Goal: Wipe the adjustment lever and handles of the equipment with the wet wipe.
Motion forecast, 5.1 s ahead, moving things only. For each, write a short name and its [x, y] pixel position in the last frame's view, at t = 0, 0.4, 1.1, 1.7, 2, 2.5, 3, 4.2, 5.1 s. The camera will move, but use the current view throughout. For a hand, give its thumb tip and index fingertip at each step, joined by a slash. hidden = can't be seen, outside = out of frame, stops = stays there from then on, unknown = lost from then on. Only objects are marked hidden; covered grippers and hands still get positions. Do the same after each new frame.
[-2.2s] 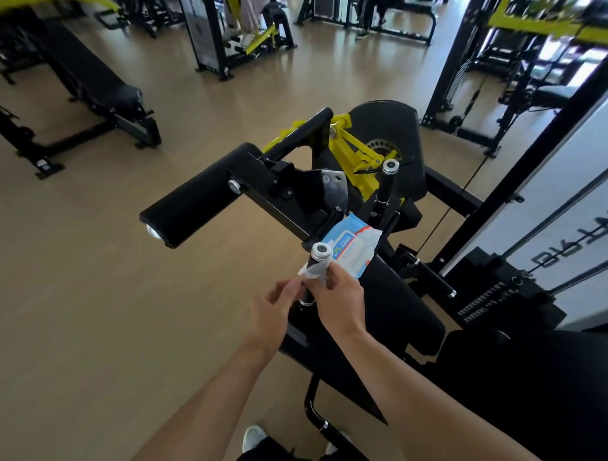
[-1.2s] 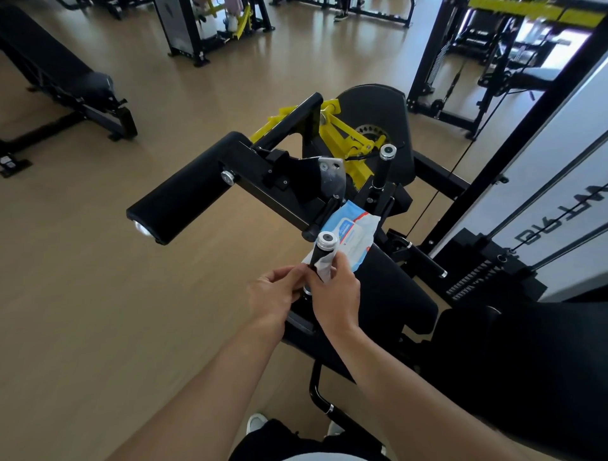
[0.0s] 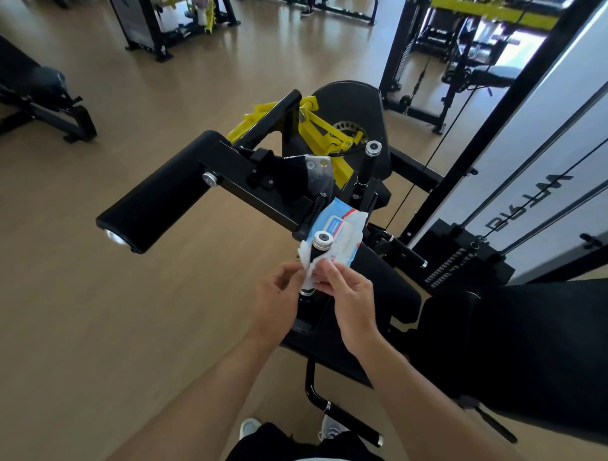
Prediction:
white wet wipe: [310, 262] [308, 265] [319, 274] [305, 262] [310, 266] [314, 263] [317, 260] [305, 291] [371, 230]
left hand: [301, 271]/[310, 268] [306, 279]/[310, 265] [317, 279]/[321, 260] [318, 307]/[315, 267] [320, 286]/[311, 251] [318, 275]/[312, 240] [316, 280]/[311, 240] [310, 311]/[307, 277] [299, 222]/[311, 209]
right hand: [321, 267]/[314, 265] [301, 257]/[308, 245] [314, 266]/[312, 274] [304, 264]/[307, 255] [325, 275]/[317, 250] [331, 265]/[321, 244] [321, 278]/[319, 248] [305, 290]/[303, 280] [388, 230]/[384, 224]

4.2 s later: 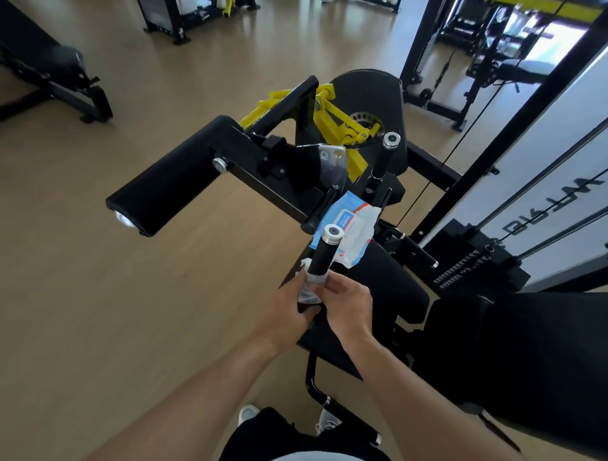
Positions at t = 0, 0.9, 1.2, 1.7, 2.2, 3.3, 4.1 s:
white wet wipe: [311, 285] [383, 227] [408, 197] [371, 178] [377, 169] [398, 153] [389, 164]
left hand: [315, 306]/[314, 271] [309, 214]/[322, 201] [366, 162]/[376, 151] [408, 114]/[404, 125] [404, 108]/[400, 117] [391, 105]/[386, 119] [388, 106]/[388, 119]
right hand: [311, 284]/[310, 274] [402, 227]/[398, 221] [422, 193]/[421, 189] [372, 176]/[377, 157] [375, 168]/[385, 152] [395, 161]/[393, 159] [376, 161]/[390, 144]

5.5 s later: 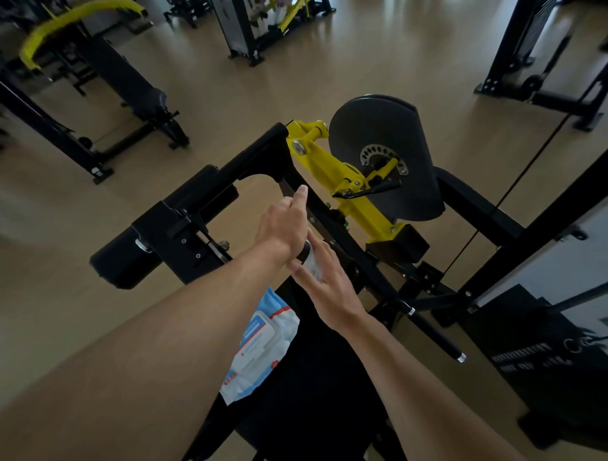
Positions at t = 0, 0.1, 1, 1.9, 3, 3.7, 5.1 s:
white wet wipe: [312, 263] [311, 265] [309, 266] [307, 274] [311, 266] [311, 264] [344, 295]
left hand: [303, 183]/[308, 202] [305, 183]/[309, 204] [302, 184]/[307, 209] [301, 183]/[309, 211] [258, 211]/[278, 219] [287, 242]/[286, 229] [324, 307]/[314, 287]
right hand: [287, 260]/[304, 225] [285, 265]/[303, 225] [289, 277]/[299, 245] [312, 260]/[310, 234] [298, 267]/[305, 237] [313, 266]/[317, 239] [349, 280]/[345, 280]

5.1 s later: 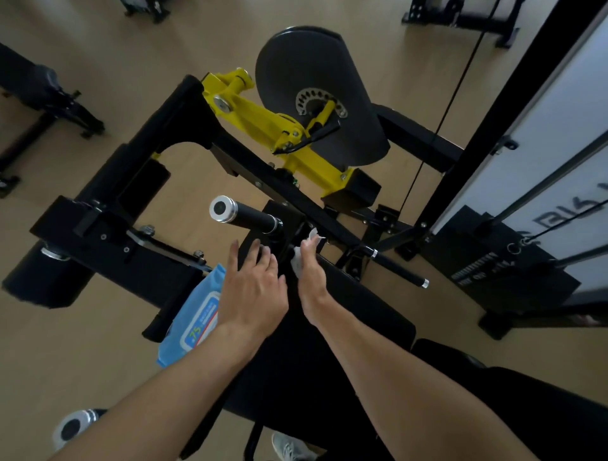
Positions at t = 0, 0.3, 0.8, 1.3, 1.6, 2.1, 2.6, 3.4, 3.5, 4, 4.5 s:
white wet wipe: [302, 253] [289, 290] [288, 271] [300, 247] [271, 300] [216, 402] [196, 444] [196, 437] [195, 441] outside outside
left hand: [282, 271]/[269, 252] [280, 272]/[269, 253] [277, 268]/[272, 248] [273, 270]/[271, 250] [277, 275]/[274, 248] outside/[78, 456] outside/[132, 421] outside outside outside outside
right hand: [303, 237]/[302, 238] [277, 297]/[275, 284] [286, 264]/[287, 255] [298, 238]/[319, 226] [256, 316]/[272, 290] [206, 414]/[232, 378] [189, 455]/[216, 410] [189, 450]/[205, 420] [195, 453]/[199, 428] outside outside

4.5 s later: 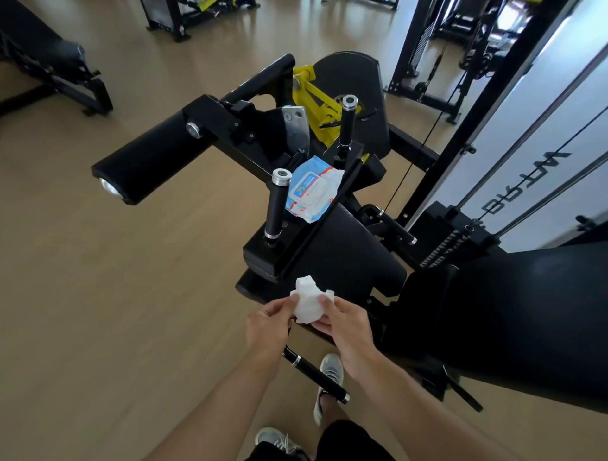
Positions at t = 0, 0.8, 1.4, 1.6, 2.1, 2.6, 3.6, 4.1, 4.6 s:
white wet wipe: [309, 299] [303, 310] [301, 319] [299, 318] [307, 308] [300, 261] [321, 225] [337, 208] [362, 170]
left hand: [297, 296]/[299, 301] [293, 303]/[302, 305] [289, 317]/[296, 310] [280, 319]/[289, 313] [300, 306]/[293, 292] [280, 260]/[257, 228] [273, 267]/[249, 225] [349, 199]/[355, 180] [347, 182]/[345, 156]
right hand: [322, 296]/[311, 299] [307, 285]/[304, 305] [309, 314]/[299, 306] [319, 315]/[299, 311] [300, 303]/[301, 297] [293, 268]/[292, 254] [311, 233]/[318, 225] [324, 213]/[319, 216] [359, 176]/[353, 180]

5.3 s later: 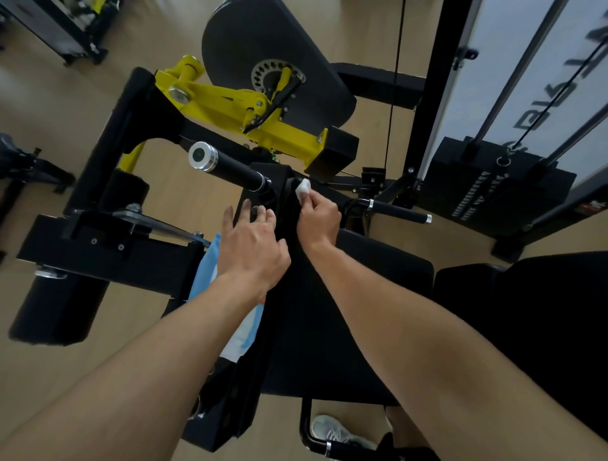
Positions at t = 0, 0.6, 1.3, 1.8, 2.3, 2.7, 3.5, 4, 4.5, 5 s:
white wet wipe: [303, 190] [305, 188] [275, 295] [249, 392] [247, 402] outside outside outside [99, 439] [200, 352]
left hand: [281, 232]/[266, 201] [279, 235]/[266, 203] [241, 426]/[260, 412] outside/[184, 429] outside/[187, 424] outside outside outside [99, 427]/[106, 427] [158, 356]/[170, 355]
right hand: [306, 192]/[299, 191] [309, 188]/[300, 202] [266, 365]/[265, 353] [247, 418]/[244, 385] [250, 425]/[247, 394] outside outside outside [89, 427]/[82, 428] [190, 401]/[207, 366]

